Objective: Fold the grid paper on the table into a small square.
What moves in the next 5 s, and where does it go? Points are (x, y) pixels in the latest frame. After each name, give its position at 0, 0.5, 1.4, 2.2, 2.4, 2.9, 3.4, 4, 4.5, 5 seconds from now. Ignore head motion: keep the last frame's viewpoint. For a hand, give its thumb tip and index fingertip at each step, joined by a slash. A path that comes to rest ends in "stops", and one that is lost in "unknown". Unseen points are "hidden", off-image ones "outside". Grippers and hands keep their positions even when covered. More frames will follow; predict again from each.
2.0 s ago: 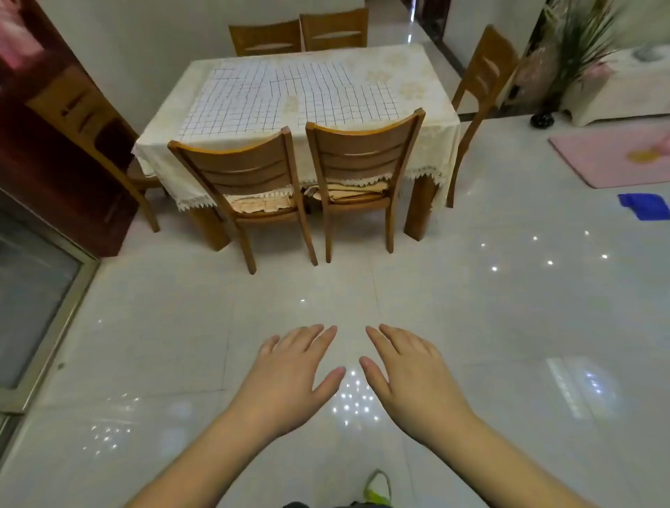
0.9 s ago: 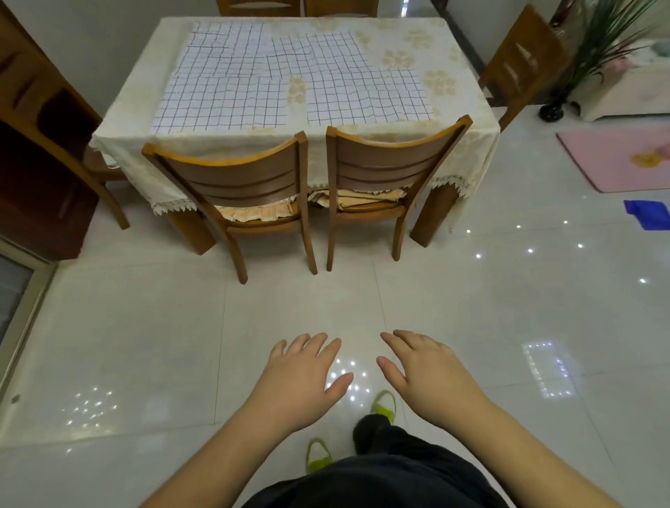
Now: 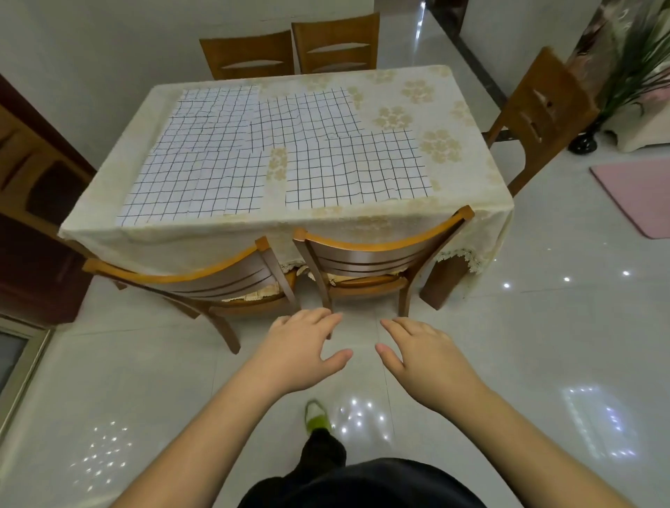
white grid paper: (356, 168) (356, 168) (356, 168) (358, 166) (356, 167) (354, 168) (371, 174) (347, 129) (330, 132) (345, 157)
left hand: (352, 346)/(344, 305) (315, 238)/(317, 216) (339, 174)/(338, 161) (324, 178)/(329, 170) (320, 178)/(326, 169) (338, 161)/(357, 138) (363, 142)/(360, 146) (348, 84)/(363, 88) (331, 83)/(329, 91) (322, 111)/(325, 105)
right hand: (378, 341)/(379, 315) (338, 233)/(343, 224) (354, 175)/(360, 177) (358, 184)/(364, 191) (358, 183)/(364, 187) (367, 163)/(372, 165) (398, 135)/(404, 136) (376, 124)/(377, 128) (375, 129)/(380, 116) (374, 139)/(380, 137)

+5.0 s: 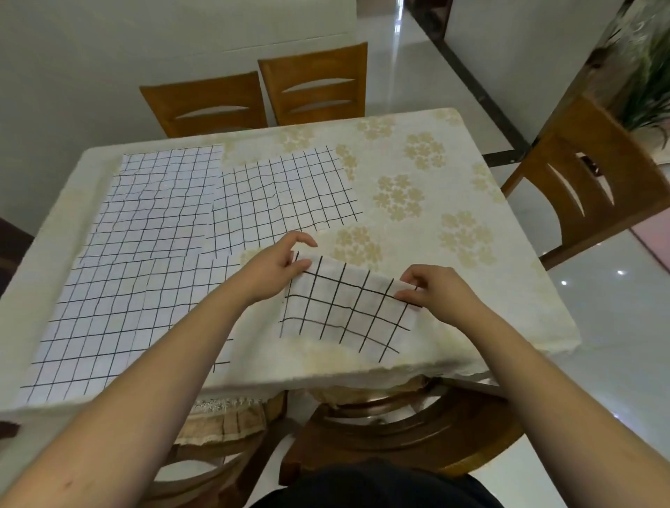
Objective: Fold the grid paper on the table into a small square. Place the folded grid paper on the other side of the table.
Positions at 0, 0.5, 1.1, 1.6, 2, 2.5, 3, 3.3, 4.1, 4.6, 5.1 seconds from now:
white grid paper: (349, 306) (358, 298) (365, 288) (373, 290) (365, 301) (374, 363) (490, 442) (650, 505) outside outside outside
left hand: (311, 258)/(315, 247) (320, 260)/(321, 261) (351, 281)/(353, 276) (343, 278)/(355, 278) (324, 295)/(326, 284) (323, 343)/(322, 338) (423, 395)/(429, 391) (563, 430)/(560, 429) outside outside outside
right hand: (394, 292)/(402, 286) (402, 284)/(405, 285) (374, 287)/(363, 282) (392, 290)/(402, 273) (397, 315)/(390, 317) (418, 364)/(407, 363) (548, 463)/(544, 462) outside outside outside outside

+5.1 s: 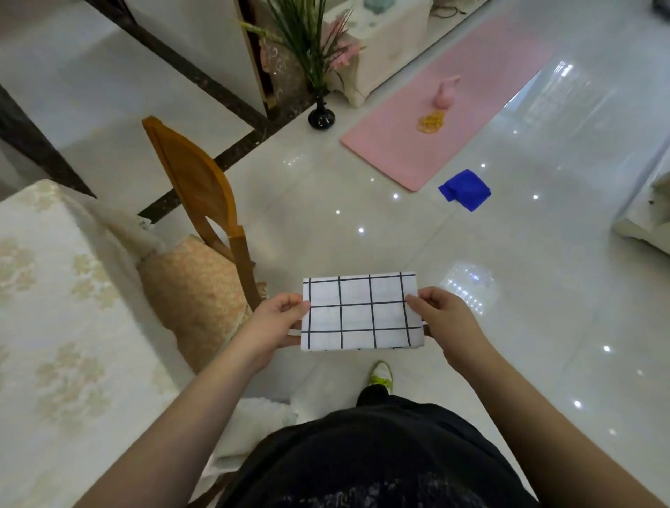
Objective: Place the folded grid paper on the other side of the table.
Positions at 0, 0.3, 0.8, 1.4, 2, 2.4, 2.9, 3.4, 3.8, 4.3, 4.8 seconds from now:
white grid paper: (361, 311) (373, 243) (330, 151) (290, 84) (227, 60) (153, 63) (94, 78) (35, 94) outside outside outside
left hand: (308, 303)/(310, 308) (322, 239)/(325, 245) (286, 157)/(289, 162) (256, 99)/(260, 106) (196, 71)/(203, 80) (125, 78)/(134, 82) (77, 97)/(87, 102) (26, 112)/(33, 112) (2, 169)/(15, 169) (14, 210)/(27, 210) (26, 210)/(30, 208)
right hand: (408, 295)/(407, 304) (413, 225)/(414, 232) (362, 133)/(362, 141) (307, 57)/(312, 68) (237, 36)/(244, 45) (158, 40)/(163, 48) (92, 60)/(96, 63) (24, 82)/(27, 86) outside outside outside

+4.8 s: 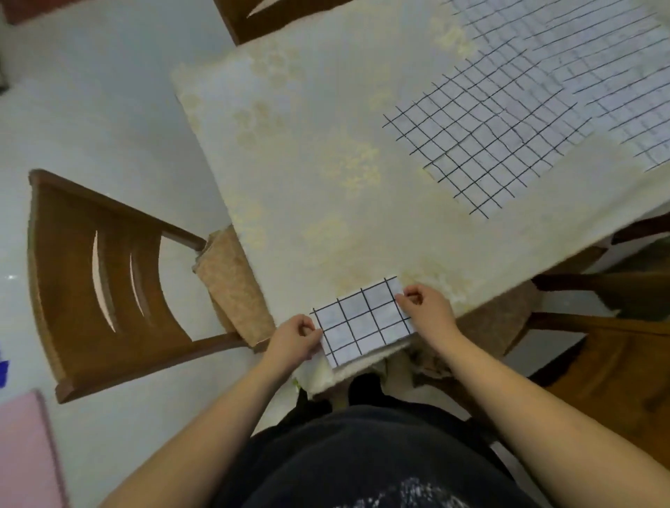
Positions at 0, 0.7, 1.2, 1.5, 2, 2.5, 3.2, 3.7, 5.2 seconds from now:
left hand: (320, 331)/(316, 333) (347, 344)/(332, 311) (346, 348)/(329, 317) (331, 327)/(323, 302) (283, 377)/(261, 352) outside outside outside outside
right hand: (396, 294)/(402, 295) (358, 324)/(357, 299) (367, 322)/(368, 282) (367, 309)/(366, 280) (306, 376)/(297, 341) outside/(141, 476) outside/(21, 471) outside outside

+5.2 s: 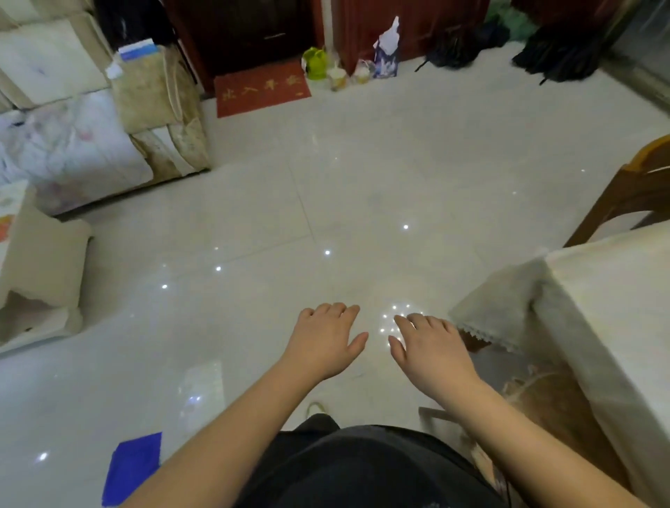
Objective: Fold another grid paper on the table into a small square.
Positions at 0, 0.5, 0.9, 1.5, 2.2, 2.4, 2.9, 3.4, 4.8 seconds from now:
left hand: (365, 329)/(357, 300) (384, 208)/(384, 195) (444, 156)/(448, 148) (549, 107)/(553, 103) (609, 55)/(619, 59) (640, 45)/(640, 63) outside outside outside
right hand: (394, 343)/(403, 334) (412, 222)/(420, 215) (465, 167)/(475, 165) (563, 111)/(568, 117) (624, 62)/(634, 72) (649, 60)/(660, 72) outside outside outside

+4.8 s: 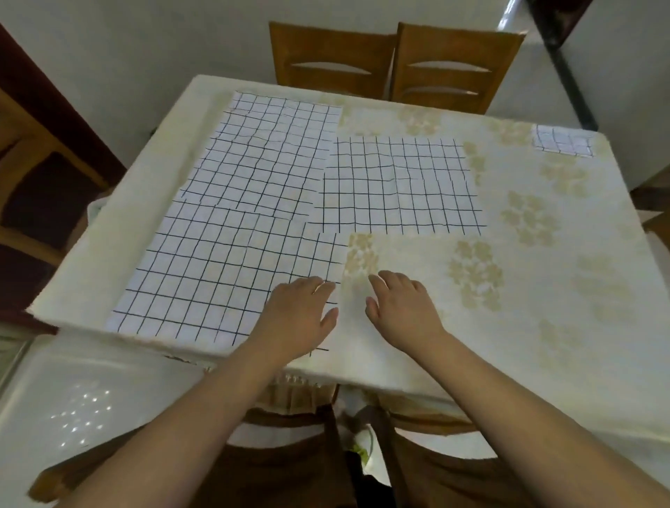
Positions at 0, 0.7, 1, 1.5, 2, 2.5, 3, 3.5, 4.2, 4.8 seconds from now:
white grid paper: (398, 183) (399, 182) (400, 187) (405, 251) (398, 281) (389, 285) (388, 284) (387, 283) (366, 264) (343, 299)
left hand: (336, 308)/(330, 283) (340, 265)/(334, 245) (338, 281)/(333, 267) (359, 310)/(362, 283) (348, 317)/(347, 290) (324, 299)/(328, 289) (320, 288)/(321, 287) (322, 275)/(320, 280) (271, 222)/(286, 213) (250, 309)/(261, 303)
right hand: (371, 301)/(379, 292) (359, 249)/(360, 229) (361, 254)/(364, 233) (378, 357)/(376, 344) (399, 336)/(393, 336) (425, 283)/(423, 272) (426, 280)/(430, 278) (437, 271)/(442, 274) (487, 265)/(477, 260) (405, 378)/(406, 356)

